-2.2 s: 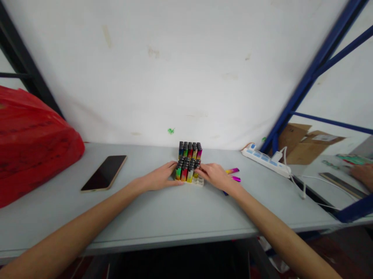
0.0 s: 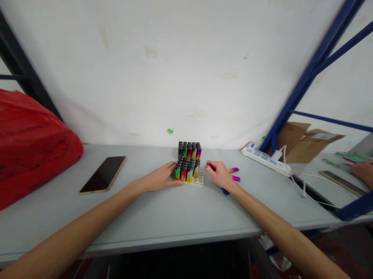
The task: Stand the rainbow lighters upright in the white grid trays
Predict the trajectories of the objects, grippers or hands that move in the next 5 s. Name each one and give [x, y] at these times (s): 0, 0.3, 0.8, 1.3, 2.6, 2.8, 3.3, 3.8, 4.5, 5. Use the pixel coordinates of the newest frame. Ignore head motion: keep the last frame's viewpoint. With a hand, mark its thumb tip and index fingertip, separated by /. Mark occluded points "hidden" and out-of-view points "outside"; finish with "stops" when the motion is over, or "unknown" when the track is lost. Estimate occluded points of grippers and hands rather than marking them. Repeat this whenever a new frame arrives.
purple and yellow lighter: [211, 166] [207, 164] [201, 168] [197, 172] [197, 172] [197, 172] [197, 172] [197, 172] hidden hidden
purple and yellow lighter: [234, 170] [234, 170] [234, 170] hidden hidden [209, 169] [209, 166] [202, 177] [196, 175] [195, 176]
right hand: [204, 166]/[211, 172] [203, 162]/[206, 170] [197, 168]/[202, 176] [214, 161]/[215, 166] unknown

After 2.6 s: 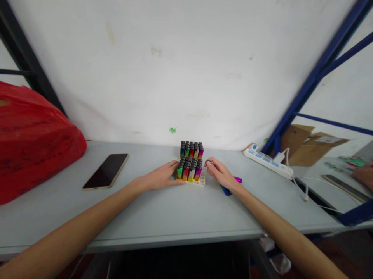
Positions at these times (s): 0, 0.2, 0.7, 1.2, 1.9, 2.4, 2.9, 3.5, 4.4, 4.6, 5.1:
purple and yellow lighter: hidden [211, 169] [211, 166] [203, 177] [198, 175] stops
purple and yellow lighter: [238, 179] [238, 179] [238, 179] [238, 179] [238, 179] [238, 179] [225, 164] [220, 161] [211, 166] [207, 167] [205, 168]

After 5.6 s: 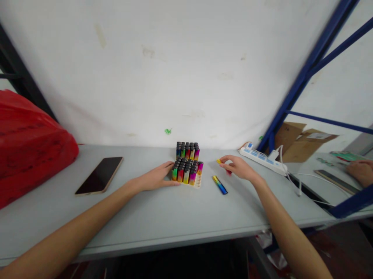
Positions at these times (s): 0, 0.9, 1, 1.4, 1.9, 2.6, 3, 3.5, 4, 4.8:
red and yellow lighter: [225, 167] [214, 167] [216, 166] [216, 163] [215, 163] [202, 169] stops
blue and yellow lighter: [220, 184] [220, 184] [220, 184] [220, 184] [220, 184] [220, 184] [220, 184] [220, 185] [220, 163] [215, 165]
right hand: [219, 165]/[219, 163] [209, 163]/[209, 164] [209, 162]/[209, 164] [206, 160]/[215, 170] [207, 159]/[214, 170] [200, 167]/[204, 174] [198, 171]/[203, 173] [213, 181]/[221, 179] [213, 160]/[215, 161] [207, 162]/[214, 172]

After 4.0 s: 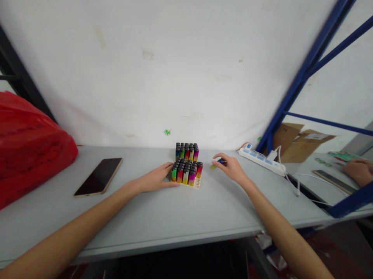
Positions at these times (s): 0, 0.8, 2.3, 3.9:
white grid tray of lighters: [186, 178] [186, 178] [186, 177] [187, 166]
blue and yellow lighter: [219, 164] [214, 166] [199, 173] [199, 173]
left hand: [180, 185]/[181, 169] [181, 185]/[182, 170] [179, 185]/[181, 169] [184, 173]/[182, 163]
right hand: [212, 161]/[214, 162] [206, 163]/[213, 172] [193, 185]/[203, 183] [188, 174]/[193, 166]

